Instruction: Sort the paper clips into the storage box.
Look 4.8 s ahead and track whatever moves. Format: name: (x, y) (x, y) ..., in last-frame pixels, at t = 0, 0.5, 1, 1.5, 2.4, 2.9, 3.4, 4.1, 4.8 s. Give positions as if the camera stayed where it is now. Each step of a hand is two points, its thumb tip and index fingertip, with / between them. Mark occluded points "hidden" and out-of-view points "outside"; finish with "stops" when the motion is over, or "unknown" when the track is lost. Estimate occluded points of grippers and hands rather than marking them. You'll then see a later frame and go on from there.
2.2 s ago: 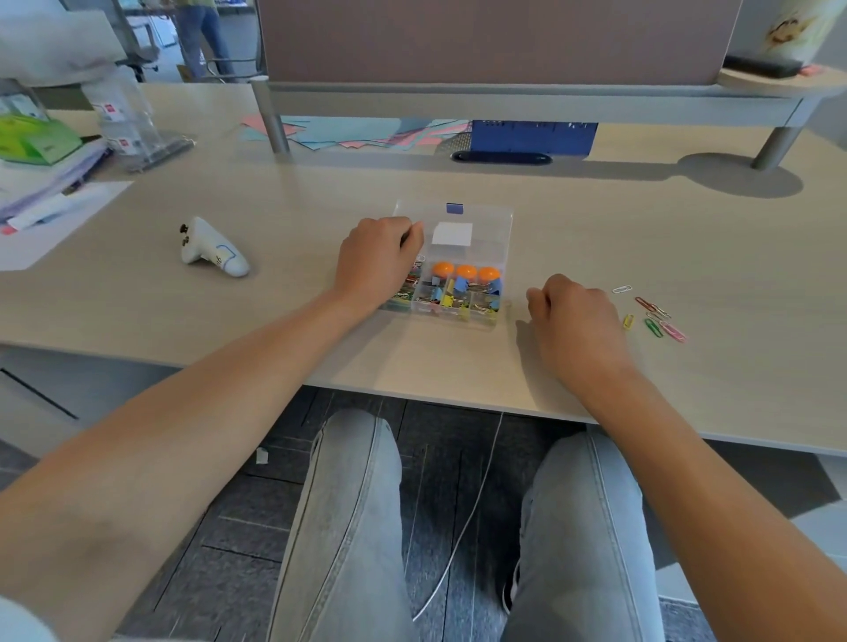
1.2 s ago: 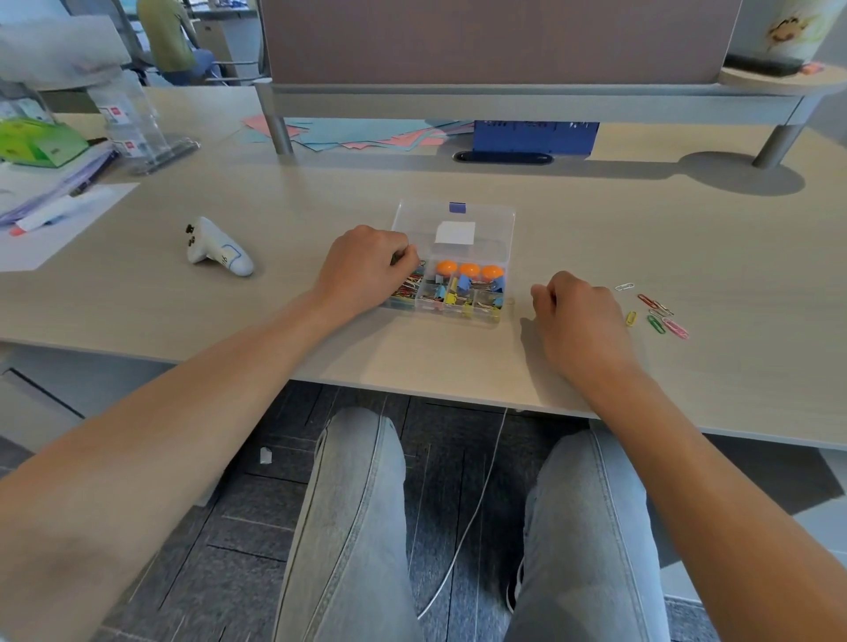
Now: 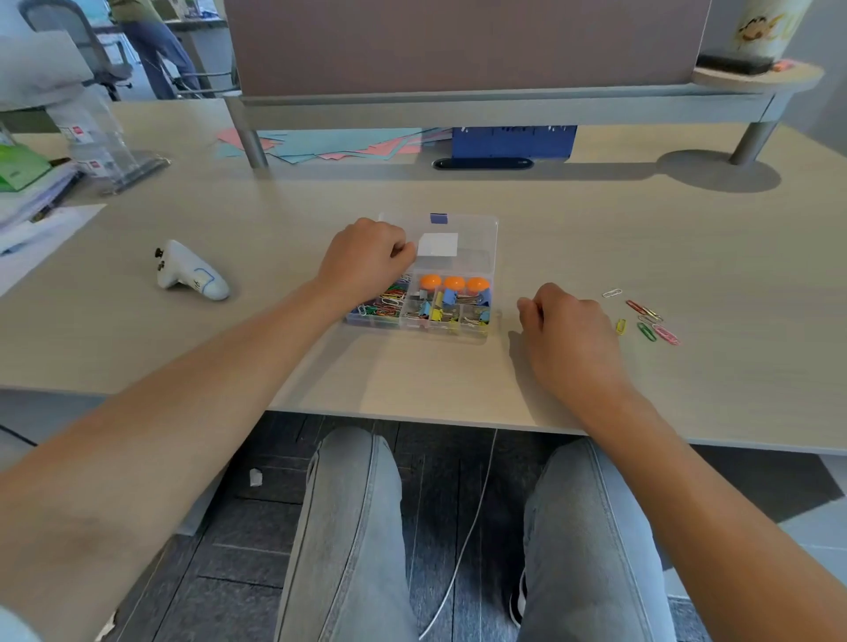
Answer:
left hand: (406, 245)/(387, 268) (410, 237)/(386, 276) (382, 218)/(379, 258) (342, 249)/(343, 253) (350, 259)/(347, 232) (349, 259)/(348, 238) (353, 252)/(349, 239) stops
right hand: (533, 297)/(546, 325) (532, 299)/(546, 324) (517, 299)/(528, 320) (417, 231)/(427, 256) (338, 264)/(361, 274) (341, 267)/(363, 275) (369, 224)/(387, 243) (371, 246)/(394, 263) (370, 250)/(380, 258)

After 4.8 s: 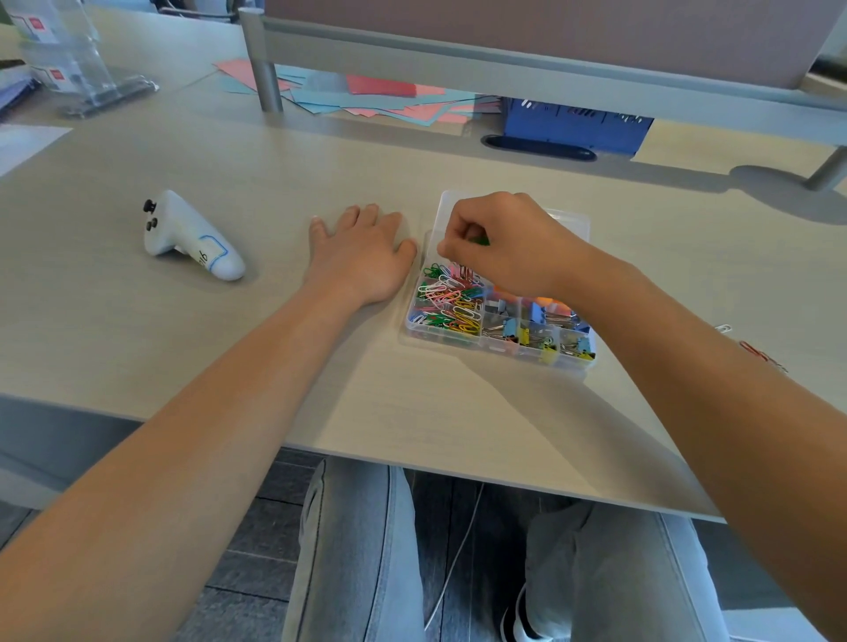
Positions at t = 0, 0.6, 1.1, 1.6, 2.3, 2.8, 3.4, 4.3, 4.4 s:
right hand: (443, 241)/(451, 252) (469, 194)/(454, 222) (470, 248)/(459, 261) (473, 264)/(465, 271) (486, 253)/(463, 257) (484, 277)/(474, 281) (484, 287)/(475, 292) (459, 280)/(450, 284) (472, 264)/(459, 268)

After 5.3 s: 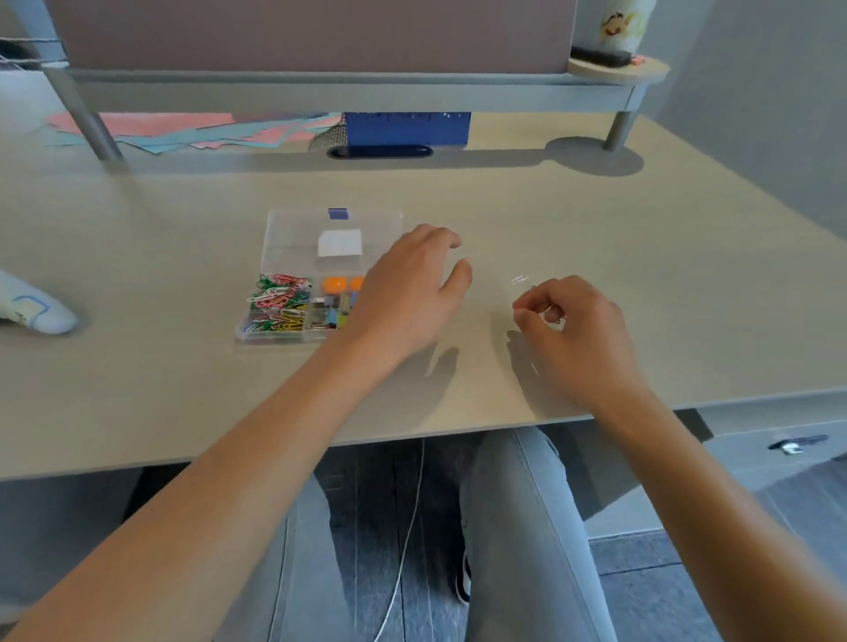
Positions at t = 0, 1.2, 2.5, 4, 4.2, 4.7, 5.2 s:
bunch of red, green and pink paper clips: hidden (560, 332) hidden (497, 274) (493, 278) (488, 275) (482, 272)
white paper clip: (519, 279) hidden hidden (577, 322) (575, 324) hidden hidden
left hand: (463, 257)/(458, 238) (510, 296)/(500, 293) (583, 299)/(554, 290) (501, 265)/(518, 272) (494, 275)/(515, 279) (505, 281)/(519, 292) (488, 263)/(496, 261)
right hand: (525, 311)/(518, 309) (563, 308)/(555, 269) (645, 296)/(635, 315) (596, 320)/(588, 319) (598, 323)/(595, 330) (614, 299)/(592, 302) (556, 316)/(556, 316)

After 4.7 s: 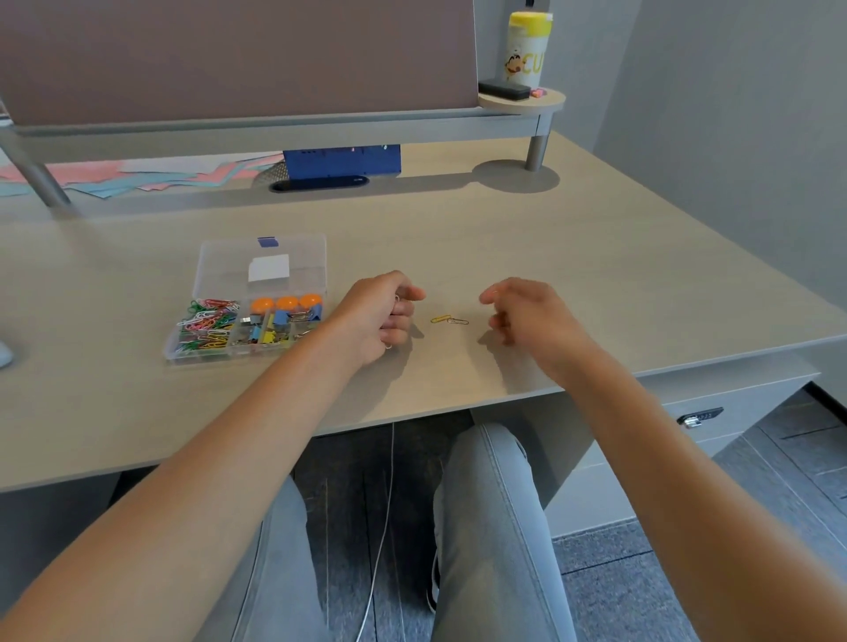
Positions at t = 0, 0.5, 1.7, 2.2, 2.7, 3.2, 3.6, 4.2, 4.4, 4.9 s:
bunch of red, green and pink paper clips: (394, 286) (388, 284) hidden hidden (343, 290) (240, 292) (151, 293) (179, 314) (182, 320) hidden
left hand: (409, 290)/(421, 299) (397, 276)/(397, 272) (412, 287)/(420, 299) (401, 280)/(411, 294) (355, 271)/(354, 278) (148, 263)/(140, 276) (148, 266)/(165, 250) (123, 252)/(174, 265) (111, 251)/(174, 269) (101, 263)/(143, 277)
right hand: (502, 298)/(485, 302) (458, 318)/(458, 317) (469, 287)/(472, 299) (447, 301)/(445, 300) (427, 286)/(431, 301) (272, 260)/(262, 265) (279, 258)/(269, 256) (263, 264)/(257, 267) (253, 262)/(249, 266) (242, 250)/(240, 259)

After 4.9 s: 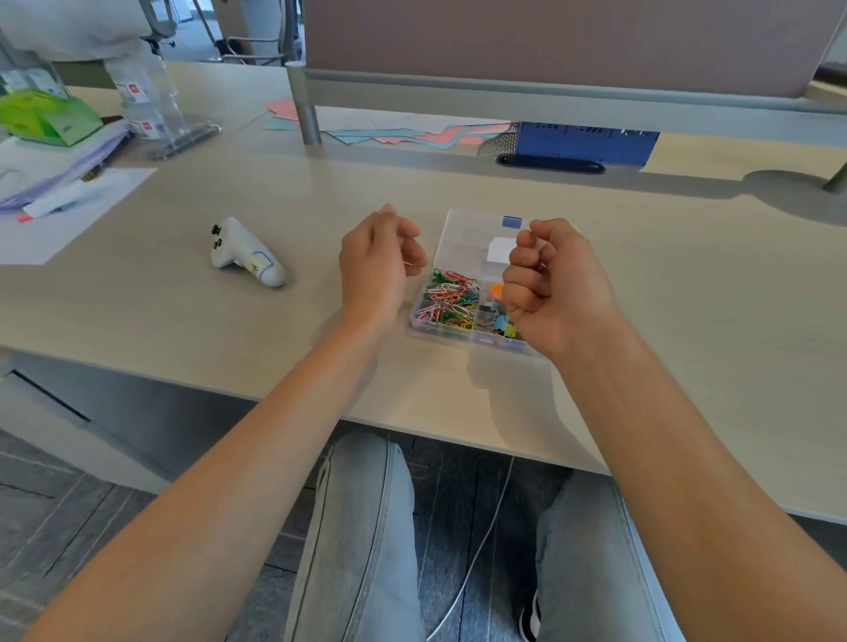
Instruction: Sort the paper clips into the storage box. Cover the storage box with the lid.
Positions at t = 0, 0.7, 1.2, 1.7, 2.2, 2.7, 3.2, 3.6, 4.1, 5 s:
clear plastic storage box with hinged lid: (490, 281) (490, 281) (490, 281) (490, 281) (490, 281) (490, 281) (513, 282) (620, 294) (639, 294) (652, 327)
left hand: (387, 217)/(415, 238) (411, 264)/(400, 255) (414, 264)/(402, 249) (413, 264)/(406, 240) (412, 265)/(412, 242) (408, 263)/(411, 266) (451, 220)/(465, 234) (571, 234)/(571, 245) (568, 227)/(593, 237) (613, 284)/(622, 296)
right hand: (525, 234)/(529, 245) (486, 194)/(475, 210) (476, 193)/(449, 222) (492, 259)/(469, 259) (473, 316)/(463, 310) (485, 297)/(490, 299) (570, 307)/(586, 284) (690, 318)/(697, 302) (734, 265)/(737, 254) (757, 305)/(729, 295)

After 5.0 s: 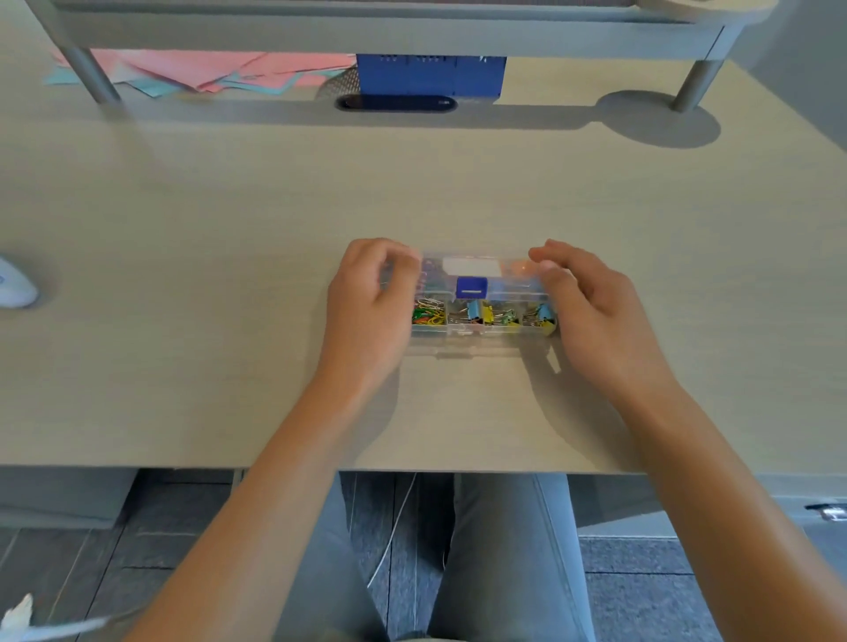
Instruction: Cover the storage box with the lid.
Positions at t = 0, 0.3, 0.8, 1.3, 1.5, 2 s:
left hand: (406, 255)/(421, 266) (429, 305)/(433, 279) (440, 320)/(427, 278) (458, 347)/(429, 282) (457, 345)/(428, 281) (452, 343)/(427, 277)
right hand: (550, 260)/(533, 249) (525, 303)/(529, 263) (512, 319)/(496, 303) (484, 347)/(495, 307) stops

